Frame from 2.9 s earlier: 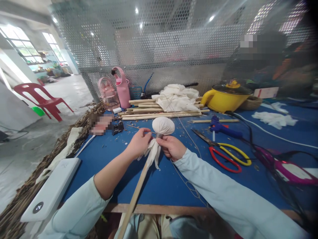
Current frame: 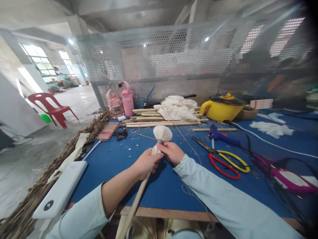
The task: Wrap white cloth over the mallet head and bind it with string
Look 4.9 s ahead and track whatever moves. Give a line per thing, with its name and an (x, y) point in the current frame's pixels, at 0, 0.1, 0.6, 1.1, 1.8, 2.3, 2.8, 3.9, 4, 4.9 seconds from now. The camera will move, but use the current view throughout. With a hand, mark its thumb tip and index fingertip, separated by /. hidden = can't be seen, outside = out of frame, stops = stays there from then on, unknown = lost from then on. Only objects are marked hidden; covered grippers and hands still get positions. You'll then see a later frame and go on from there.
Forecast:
wooden mallet with white cloth-wrapped head: (154, 156) (154, 155) (154, 151) (156, 152) (156, 149) (158, 150) (157, 148) (157, 156) (157, 154) (157, 152)
thin gray string: (185, 186) (183, 184) (182, 179) (185, 178) (182, 171) (185, 178) (188, 176) (189, 183) (188, 181) hidden
left hand: (167, 153)/(160, 156) (165, 153)/(159, 154) (164, 150)/(158, 152) (154, 141)/(161, 151) (163, 138)/(164, 147) (165, 144)/(162, 152) (164, 142)/(161, 149) (161, 132)/(161, 139) (167, 139)/(166, 145) (161, 153)/(161, 155)
right hand: (156, 144)/(159, 152) (158, 144)/(163, 150) (160, 144)/(158, 145) (161, 143)/(158, 144) (159, 142)/(161, 146) (160, 141)/(164, 146) (164, 140)/(171, 145) (160, 144)/(162, 147) (160, 144)/(163, 148) unknown

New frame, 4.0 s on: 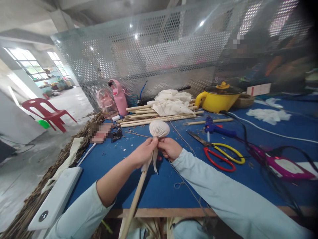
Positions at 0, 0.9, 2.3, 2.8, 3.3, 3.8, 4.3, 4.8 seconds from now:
wooden mallet with white cloth-wrapped head: (151, 153) (151, 150) (150, 151) (151, 150) (147, 149) (146, 148) (148, 153) (152, 153)
thin gray string: (181, 178) hidden (176, 178) (176, 178) (174, 177) (174, 174) (177, 178) (178, 181)
left hand: (159, 137)/(160, 143) (154, 151)/(155, 153) (147, 136)/(156, 146) (159, 147)/(158, 143) (152, 146)/(151, 150) (151, 141)/(150, 147) (149, 135)/(154, 147) (161, 152)/(159, 142)

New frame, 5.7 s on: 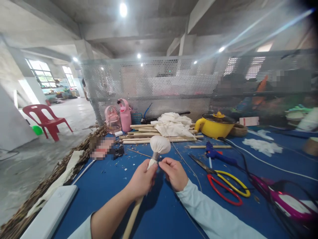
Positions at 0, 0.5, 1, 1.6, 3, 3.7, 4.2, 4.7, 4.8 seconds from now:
wooden mallet with white cloth-wrapped head: (151, 167) (153, 173) (152, 177) (147, 165) (153, 176) (151, 172) (150, 171) (151, 182) (153, 178)
thin gray string: (185, 207) (181, 203) (177, 201) (183, 205) (183, 207) (183, 208) (180, 202) (182, 210) (183, 210)
left hand: (158, 162)/(155, 169) (157, 165)/(157, 175) (151, 155)/(158, 163) (153, 161)/(152, 167) (155, 159)/(151, 150) (155, 170)/(153, 174) (156, 171)/(154, 172) (157, 174)/(159, 179) (153, 159)/(156, 164)
right hand: (158, 161)/(163, 169) (160, 164)/(157, 167) (155, 164)/(158, 170) (157, 160)/(162, 167) (156, 167)/(155, 167) (154, 167)/(155, 171) (156, 165)/(161, 169) (156, 168)/(158, 171) (156, 168)/(158, 171)

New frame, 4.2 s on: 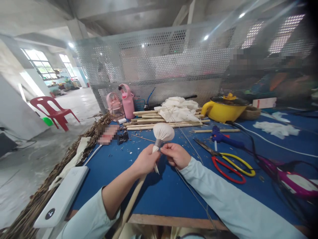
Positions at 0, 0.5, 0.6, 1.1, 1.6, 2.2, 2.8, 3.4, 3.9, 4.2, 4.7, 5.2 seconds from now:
wooden mallet with white cloth-wrapped head: (154, 153) (155, 164) (157, 160) (158, 159) (157, 160) (157, 153) (158, 150) (157, 158) (161, 153) (155, 150) (158, 149) (160, 155)
thin gray string: (183, 180) (185, 187) (186, 187) (188, 187) (187, 186) (186, 183) (187, 179) (185, 184) (189, 185) (188, 183) (186, 177) (187, 182)
left hand: (160, 153)/(158, 155) (161, 156)/(163, 160) (156, 143)/(159, 148) (174, 162)/(169, 148) (164, 150)/(156, 139) (161, 152)/(161, 155) (164, 146)/(162, 151) (155, 136)/(154, 136) (161, 155)/(163, 153) (157, 150)/(158, 154) (164, 147)/(162, 154) (158, 144)/(166, 157)
right hand: (159, 148)/(164, 152) (159, 151)/(162, 154) (159, 150)/(161, 154) (159, 150)/(160, 151) (157, 148)/(163, 151) (160, 145)/(164, 151) (165, 144)/(166, 146) (159, 149)/(163, 152) (162, 142)/(166, 149) (161, 144)/(165, 151) (166, 140)/(172, 147) (164, 145)/(168, 149)

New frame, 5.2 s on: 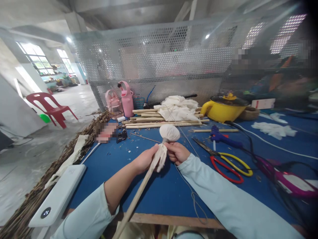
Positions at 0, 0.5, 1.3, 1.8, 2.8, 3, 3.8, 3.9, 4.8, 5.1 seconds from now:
wooden mallet with white cloth-wrapped head: (159, 154) (158, 154) (155, 161) (157, 153) (155, 153) (155, 155) (157, 154) (157, 154) (152, 146) (155, 153)
thin gray string: (186, 181) (186, 185) (184, 184) (187, 186) (188, 187) (188, 187) (188, 189) (189, 189) (184, 179) (184, 180)
left hand: (157, 143)/(165, 156) (168, 149)/(166, 151) (167, 146)/(166, 148) (160, 152)/(159, 157) (159, 148)/(162, 155) (151, 137)/(155, 144) (165, 156)/(164, 140) (164, 155)/(165, 144) (159, 140)/(155, 149) (157, 143)/(155, 158)
right hand: (164, 144)/(167, 148) (159, 144)/(163, 151) (156, 148)/(159, 154) (159, 144)/(162, 152) (162, 145)/(160, 146) (161, 145)/(162, 148) (159, 145)/(162, 150) (159, 145)/(163, 149) (163, 140)/(170, 149) (162, 146)/(163, 148)

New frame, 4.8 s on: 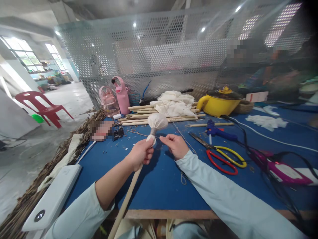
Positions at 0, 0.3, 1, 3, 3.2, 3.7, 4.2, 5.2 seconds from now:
wooden mallet with white cloth-wrapped head: (149, 143) (151, 150) (151, 154) (144, 158) (134, 150) (105, 136) (139, 143) (140, 151)
thin gray string: (181, 174) (181, 175) (178, 176) (175, 88) (174, 155) (160, 180) (166, 182) (166, 182)
left hand: (155, 137)/(151, 146) (153, 140)/(151, 155) (163, 140)/(160, 149) (152, 149)/(150, 157) (144, 139)/(141, 149) (118, 115)/(122, 126) (151, 130)/(147, 140) (148, 138)/(147, 148)
right hand: (159, 136)/(166, 145) (158, 142)/(159, 144) (154, 146)/(153, 147) outside (189, 99)/(188, 97) outside unknown

